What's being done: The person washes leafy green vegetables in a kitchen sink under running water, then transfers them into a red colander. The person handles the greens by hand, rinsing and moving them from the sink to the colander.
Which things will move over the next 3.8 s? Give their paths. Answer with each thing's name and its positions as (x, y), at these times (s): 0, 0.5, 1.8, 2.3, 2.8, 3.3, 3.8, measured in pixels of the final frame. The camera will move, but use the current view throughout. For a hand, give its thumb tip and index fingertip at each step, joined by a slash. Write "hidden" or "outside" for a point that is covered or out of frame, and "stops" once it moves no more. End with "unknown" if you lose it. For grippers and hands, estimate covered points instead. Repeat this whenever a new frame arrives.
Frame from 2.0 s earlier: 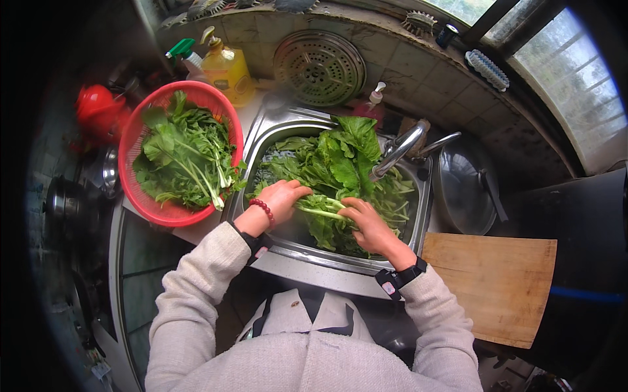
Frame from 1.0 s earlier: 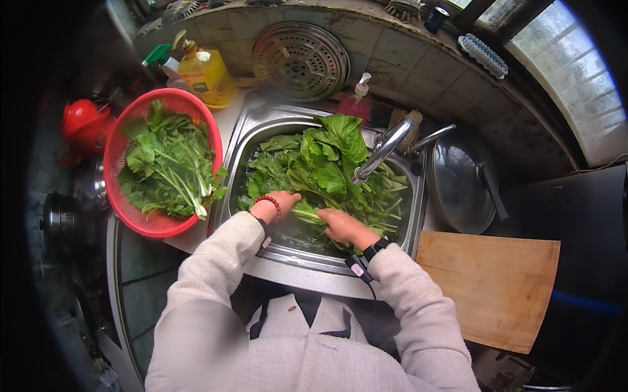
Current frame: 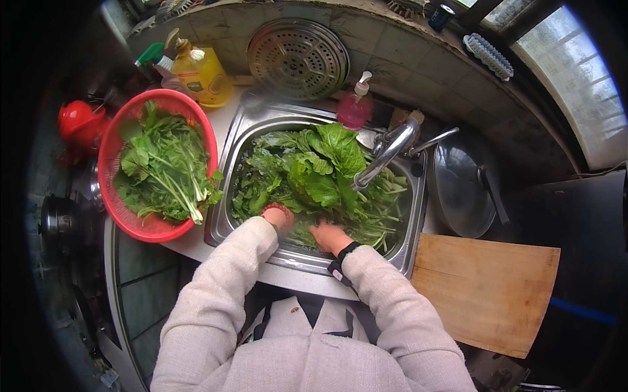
bunch of leafy greens: (302, 233) (302, 227) (308, 214) (299, 228) (306, 216) (314, 187) (315, 177)
left hand: (280, 233)/(288, 222) (281, 231)/(289, 210) (281, 217)/(298, 196) (286, 234)/(298, 210) (280, 212)/(298, 202) (281, 176)/(307, 165) (270, 160)/(308, 141)
right hand: (319, 242)/(312, 231) (322, 250)/(318, 223) (329, 239)/(322, 211) (320, 242)/(310, 215) (331, 232)/(319, 210) (330, 227)/(332, 187) (341, 224)/(340, 179)

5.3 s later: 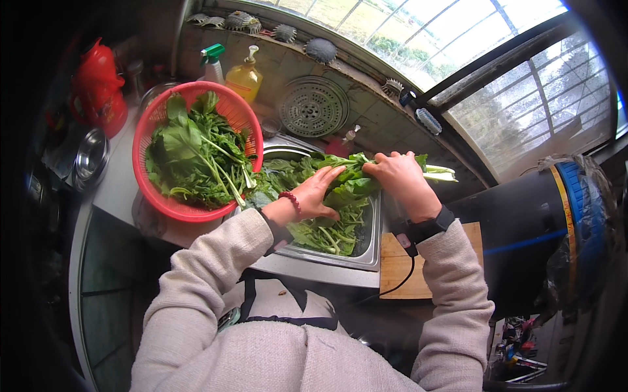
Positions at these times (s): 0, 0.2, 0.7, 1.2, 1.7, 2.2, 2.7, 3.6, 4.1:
bunch of leafy greens: (358, 179) (353, 178) (348, 171) (339, 168) (344, 185) (305, 127) (205, 128) (213, 128) (223, 143)
bunch of leafy greens: hidden hidden hidden hidden hidden hidden hidden (293, 214) (286, 227)
left hand: (336, 217)/(343, 167) (324, 212)/(324, 166) (336, 201)/(338, 228) (346, 192)/(365, 210) (349, 211)/(350, 199) (305, 159)/(311, 146) (187, 139)/(182, 134) (252, 201)/(252, 163) (285, 225)/(296, 210)
right hand: (379, 174)/(372, 171) (377, 170)/(373, 170) (379, 163)/(375, 162) (365, 171)/(359, 166) (384, 206)/(373, 191) (332, 192)/(339, 157) (226, 178)/(228, 137) (308, 233)/(304, 226) (297, 250)/(285, 230)

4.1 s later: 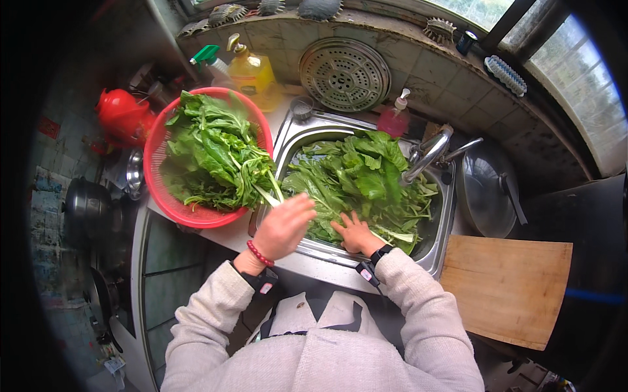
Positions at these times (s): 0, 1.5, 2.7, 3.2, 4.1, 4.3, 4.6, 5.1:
bunch of leafy greens: (336, 218) (343, 212) (359, 213) (338, 231) (356, 213) (362, 209) (351, 209) (327, 225)
left hand: (304, 229)/(313, 213) (314, 205)/(326, 195) (326, 216)/(346, 201) (320, 245)/(336, 211) (323, 218)/(342, 200) (328, 210)/(344, 194) (327, 213)/(334, 194) (309, 237)/(309, 220)
right hand: (346, 245)/(335, 222) (368, 232)/(363, 213) (394, 220)/(380, 203) (361, 253)/(339, 236) (391, 226)/(371, 216) (403, 221)/(381, 216) (377, 238)/(362, 220) (351, 227)/(335, 218)

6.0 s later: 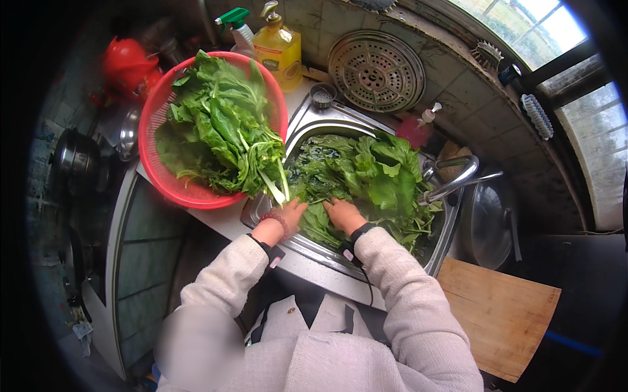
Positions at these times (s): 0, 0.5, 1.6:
bunch of leafy greens: (315, 220) (313, 215) (335, 227)
left hand: (295, 228)/(303, 204) (304, 212)/(294, 185) (304, 225)/(315, 216)
right hand: (330, 217)/(325, 206) (331, 224)/(322, 206) (360, 246)/(346, 228)

